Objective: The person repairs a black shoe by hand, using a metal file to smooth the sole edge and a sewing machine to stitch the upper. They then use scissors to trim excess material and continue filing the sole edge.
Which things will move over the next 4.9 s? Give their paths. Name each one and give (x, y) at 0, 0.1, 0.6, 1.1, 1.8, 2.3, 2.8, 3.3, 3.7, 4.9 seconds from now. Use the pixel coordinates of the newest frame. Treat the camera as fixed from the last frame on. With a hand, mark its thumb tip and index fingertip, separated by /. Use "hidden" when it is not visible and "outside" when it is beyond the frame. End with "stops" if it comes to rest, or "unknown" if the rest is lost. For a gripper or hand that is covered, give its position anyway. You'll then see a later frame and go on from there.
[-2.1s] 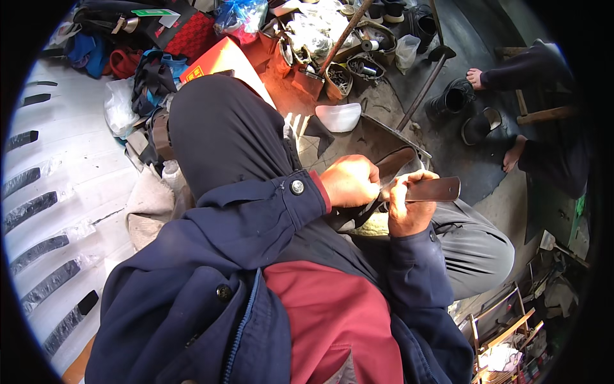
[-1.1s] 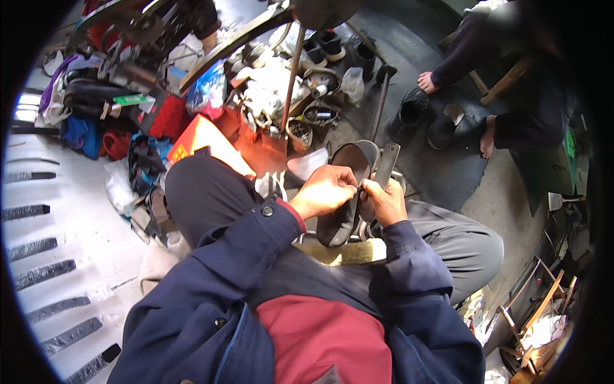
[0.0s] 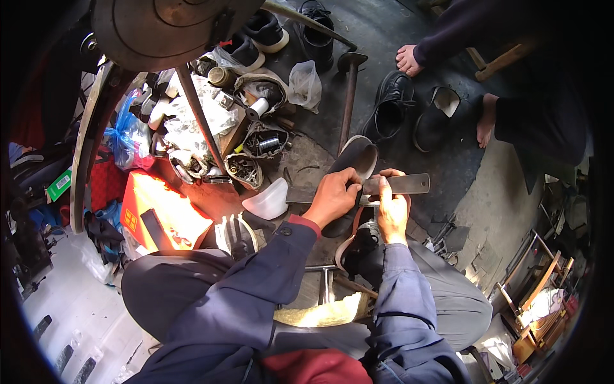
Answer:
right hand: (383, 179)/(382, 173) (379, 179)/(379, 175) (375, 185)/(379, 177) (374, 187)/(377, 178) (378, 186)/(384, 179) (375, 190)/(380, 182) (378, 187)/(383, 179) (381, 183)/(384, 176) (382, 184)/(387, 175) (374, 184)/(372, 194)

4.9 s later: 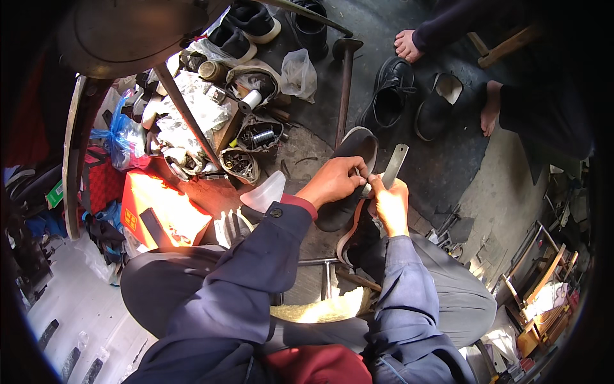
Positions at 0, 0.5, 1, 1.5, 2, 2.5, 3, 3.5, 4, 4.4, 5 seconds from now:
left hand: (363, 180)/(363, 176) (355, 181)/(356, 178) (355, 182)/(356, 178) (355, 181)/(355, 178) (354, 181)/(354, 177) (362, 181)/(354, 182) (363, 181)/(356, 184) (353, 181)/(349, 188) stops
right hand: (374, 175)/(372, 186) (381, 176)/(373, 180) (381, 170)/(381, 162) (377, 171)/(379, 164) (377, 171)/(380, 164) (371, 175)/(369, 186) (369, 176)/(366, 187) (369, 176)/(364, 184) (380, 173)/(378, 167) stops

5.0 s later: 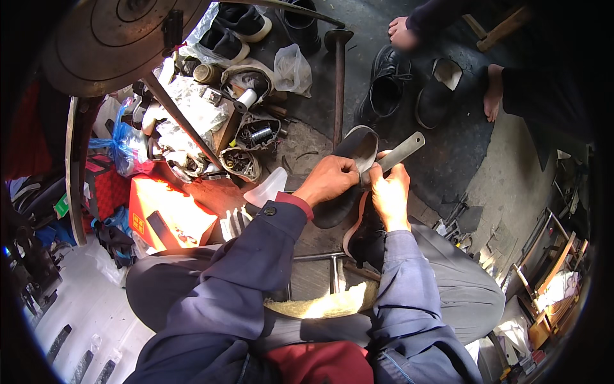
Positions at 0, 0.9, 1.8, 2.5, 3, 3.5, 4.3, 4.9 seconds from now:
flat metal file: (391, 159) (390, 158) (377, 171) (375, 176) (393, 165) (389, 161) (384, 158) (383, 158)
right hand: (376, 163)/(377, 158) (373, 166)/(375, 159) (367, 168)/(363, 181) (364, 171)/(358, 179) (380, 163)/(374, 161) (372, 162)/(373, 157) stops

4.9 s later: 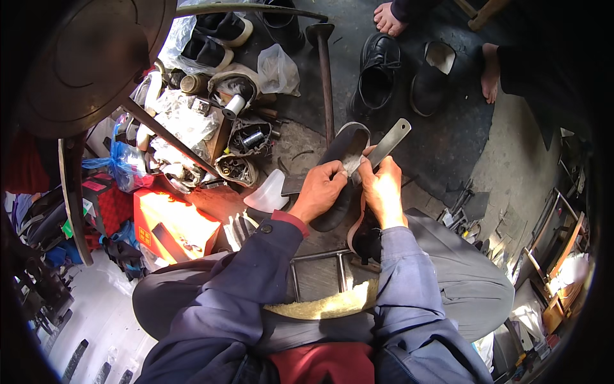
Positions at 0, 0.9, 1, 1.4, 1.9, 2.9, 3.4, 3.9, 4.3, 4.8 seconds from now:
black slip-on shoe: (340, 176) (339, 176) (339, 176) (339, 176) (339, 176) (339, 177) (339, 177) (340, 177) (342, 173) (346, 164)
flat metal file: (380, 152) (378, 150) (377, 150) (379, 152) (378, 151) (377, 153) (376, 153) (375, 153) (407, 152) (244, 122)
left hand: (345, 173)/(339, 179) (345, 174)/(338, 180) (344, 174)/(337, 180) (343, 175)/(336, 181) (343, 173)/(336, 181) (342, 174)/(335, 181) (341, 174)/(334, 181) (342, 174)/(333, 181) (349, 177)/(344, 179) (356, 203)/(361, 181)
right hand: (364, 159)/(366, 154) (362, 160)/(365, 154) (362, 161)/(365, 155) (363, 160)/(366, 155) (362, 162)/(365, 156) (362, 162)/(367, 155) (361, 163)/(367, 156) (361, 165)/(366, 158) (400, 143)/(392, 139) (247, 136)/(259, 133)

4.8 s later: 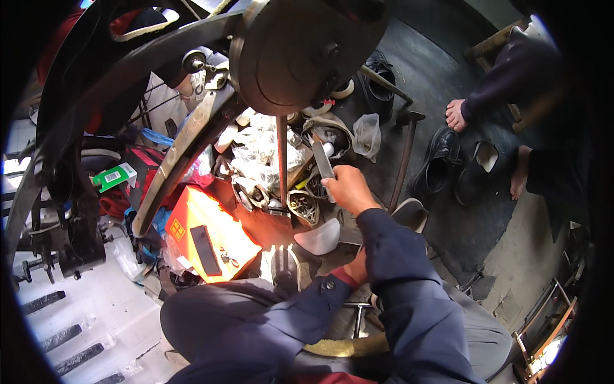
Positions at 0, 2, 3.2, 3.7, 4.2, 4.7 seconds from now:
black slip-on shoe: (398, 230) (233, 329) (242, 292) (205, 277) (153, 223) (172, 213)
left hand: (398, 264)/(406, 246) (206, 336)/(203, 296) (223, 302)/(228, 269) (195, 277)/(190, 254) (150, 225)/(148, 204) (160, 212)/(161, 185)
right hand: (324, 181)/(333, 182) (246, 338)/(249, 325) (252, 291)/(251, 294) (207, 295)/(216, 282) (152, 234)/(161, 226) (168, 215)/(177, 216)

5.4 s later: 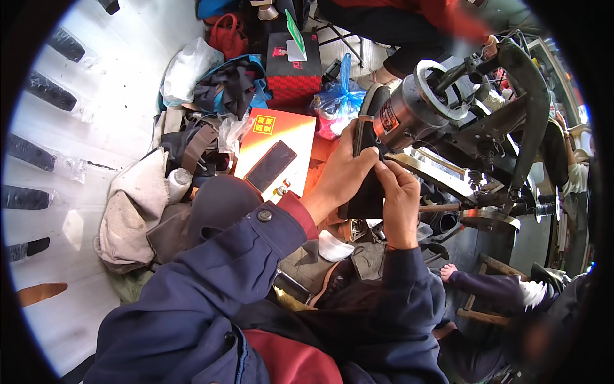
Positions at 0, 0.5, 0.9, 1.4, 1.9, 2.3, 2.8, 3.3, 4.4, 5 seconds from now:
black slip-on shoe: (368, 156) (369, 156) (367, 158) (366, 158) (379, 164) (380, 164) (373, 158) (370, 153) stops
left hand: (373, 150)/(364, 120) (374, 150)/(360, 122) (373, 151)/(360, 121) (374, 149)/(365, 121) (391, 149)/(378, 133) (400, 143)/(396, 137) (386, 182)/(383, 178) (393, 176)/(397, 171) (397, 175)/(401, 169) (388, 170)/(388, 170)
right hand: (385, 164)/(374, 166) (389, 173)/(414, 147) (433, 150)/(435, 138) (468, 163)/(469, 160) (444, 225)/(439, 225) (444, 209)/(441, 206) (402, 164)/(401, 160) (398, 180)/(399, 177) (407, 179)/(404, 180) (400, 183)/(413, 167)

